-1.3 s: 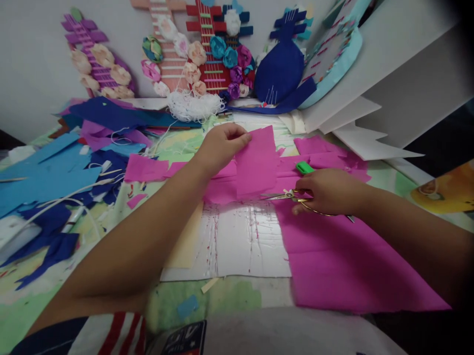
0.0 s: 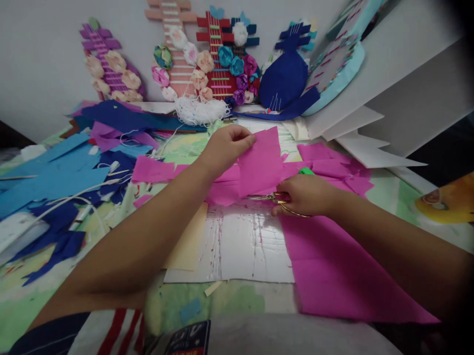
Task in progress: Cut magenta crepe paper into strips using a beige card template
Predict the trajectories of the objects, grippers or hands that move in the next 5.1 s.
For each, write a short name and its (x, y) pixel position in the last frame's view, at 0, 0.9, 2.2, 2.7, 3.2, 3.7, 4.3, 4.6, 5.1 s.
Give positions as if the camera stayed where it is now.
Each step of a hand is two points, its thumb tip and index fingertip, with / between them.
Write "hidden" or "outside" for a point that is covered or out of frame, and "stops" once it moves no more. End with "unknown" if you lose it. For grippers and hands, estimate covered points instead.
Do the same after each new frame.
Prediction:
gold-handled scissors: (277, 197) hidden (295, 156) (315, 156) (331, 214) (323, 211) (369, 215) (339, 187) (324, 219)
small magenta crepe paper piece: (261, 162) (265, 144) (264, 221) (266, 205) (289, 160) (284, 175) (266, 197) (280, 216) (285, 282)
left hand: (254, 138)/(253, 145) (257, 131)/(255, 131) (283, 203)/(272, 176) (281, 187)/(268, 173) (306, 140)/(287, 134) (295, 164)/(288, 119) (281, 179)/(276, 161) (289, 206)/(284, 175) (289, 258)/(298, 236)

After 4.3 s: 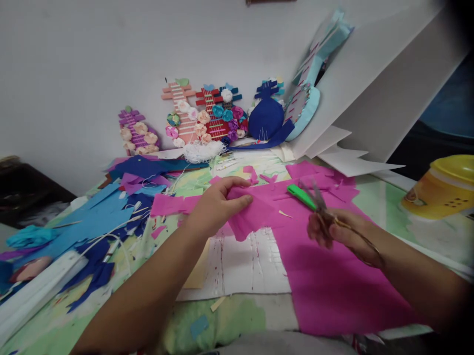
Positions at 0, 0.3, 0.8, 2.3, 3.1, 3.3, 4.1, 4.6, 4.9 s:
gold-handled scissors: (327, 216) (298, 198) (286, 222) (300, 258) (311, 289) (309, 290) (299, 289) (302, 285) (302, 286)
small magenta crepe paper piece: (246, 212) (258, 224) (264, 265) (244, 248) (252, 251) stops
left hand: (253, 197)/(250, 185) (261, 217)/(258, 194) (267, 258)/(272, 239) (254, 284)/(252, 285) (264, 297)/(264, 294) (263, 294)/(266, 296) (258, 289)/(261, 294) (259, 291)/(262, 299) (260, 293)/(262, 300)
right hand: (317, 230)/(311, 232) (274, 223)/(281, 214) (268, 247)/(273, 239) (296, 275)/(304, 263) (320, 307)/(328, 293) (319, 309)/(327, 294) (310, 312)/(319, 299) (313, 310)/(319, 292) (314, 309)/(320, 294)

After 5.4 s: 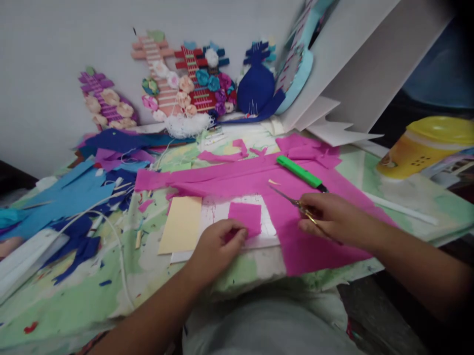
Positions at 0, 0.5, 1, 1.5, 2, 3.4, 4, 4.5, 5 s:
gold-handled scissors: (302, 208) (316, 153) (316, 105) (305, 153) hidden (278, 198) (280, 160) (323, 164) (326, 172)
small magenta crepe paper piece: (245, 219) (298, 198) (300, 148) (300, 148) hidden hidden hidden hidden hidden
large magenta crepe paper sheet: (300, 197) (300, 197) (300, 197) (300, 197) (295, 202) (291, 193) (290, 183) stops
beige card template: (181, 225) (181, 225) (181, 225) (181, 225) (181, 225) (181, 225) (175, 234) (160, 225) (194, 206)
green utility knife: (301, 174) (301, 174) (301, 174) (301, 174) (301, 174) (301, 174) (301, 174) (301, 174) (309, 159)
left hand: (245, 232)/(248, 237) (265, 205)/(263, 200) (233, 188)/(226, 176) (232, 186)/(224, 173) (225, 187)/(218, 174) (236, 231)/(226, 217) (187, 265)/(182, 241) (159, 247)/(156, 248) (216, 272)/(225, 266)
right hand: (292, 232)/(303, 224) (298, 169)/(305, 166) (301, 118)/(311, 117) (303, 155)/(306, 156) unknown

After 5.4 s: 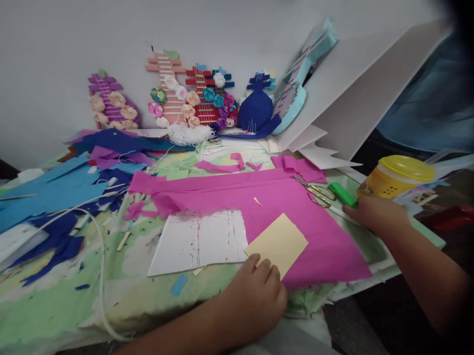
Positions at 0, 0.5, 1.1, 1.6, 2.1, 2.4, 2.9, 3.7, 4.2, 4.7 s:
beige card template: (278, 246) (252, 205) (255, 217) (254, 222) (259, 225) (256, 226) (255, 227) (252, 224) (254, 230) (260, 228)
green utility knife: (345, 196) (352, 206) stops
left hand: (276, 291)/(277, 287) (276, 250)/(279, 247) (266, 288)/(260, 289) (262, 290)/(259, 288) (264, 297)/(264, 292) (266, 299)/(265, 294) (266, 297)/(265, 289) (264, 288)/(260, 291) (262, 294)/(260, 294) (266, 288)/(258, 294)
right hand: (344, 203)/(358, 208) (273, 209)/(277, 186) (259, 217)/(253, 209) (264, 220)/(255, 206) (267, 211)/(260, 200) (265, 214)/(257, 203) (265, 219)/(255, 207) (263, 219)/(256, 203) (253, 230)/(251, 209) (260, 220)/(267, 208)

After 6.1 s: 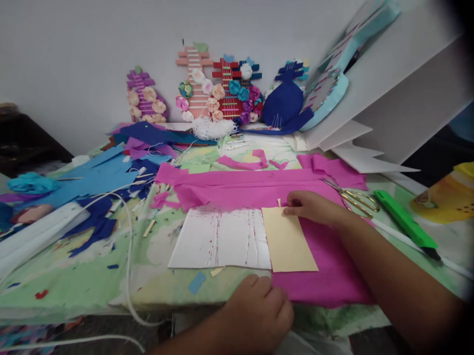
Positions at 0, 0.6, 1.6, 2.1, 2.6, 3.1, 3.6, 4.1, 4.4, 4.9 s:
beige card template: (287, 239) (290, 243) (285, 215) (294, 238) (293, 244) (289, 242) (290, 238) stops
left hand: (284, 307)/(281, 312) (290, 301)/(283, 303) (291, 305)/(283, 302) (294, 312)/(284, 305) (291, 305)/(285, 305) (288, 310)/(277, 323) (290, 305)/(286, 301) (288, 302)/(284, 288) (288, 301)/(284, 292) (288, 303)/(283, 293)
right hand: (284, 210)/(292, 210) (286, 214)/(293, 213) (293, 185)/(297, 188) (287, 204)/(295, 205) (286, 209)/(294, 210) stops

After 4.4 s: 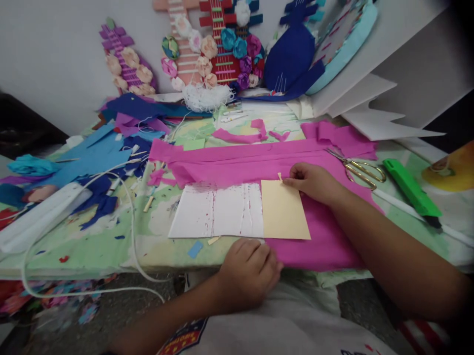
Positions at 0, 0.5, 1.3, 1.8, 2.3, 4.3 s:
left hand: (279, 264)/(276, 257) (280, 265)/(275, 258) (283, 267)/(276, 259) (282, 267)/(276, 261) (282, 219)/(275, 212) (294, 216)/(289, 195)
right hand: (284, 180)/(292, 181) (286, 181)/(293, 181) (286, 178)/(292, 179) (273, 223)/(266, 194) (277, 209)/(271, 187) unknown

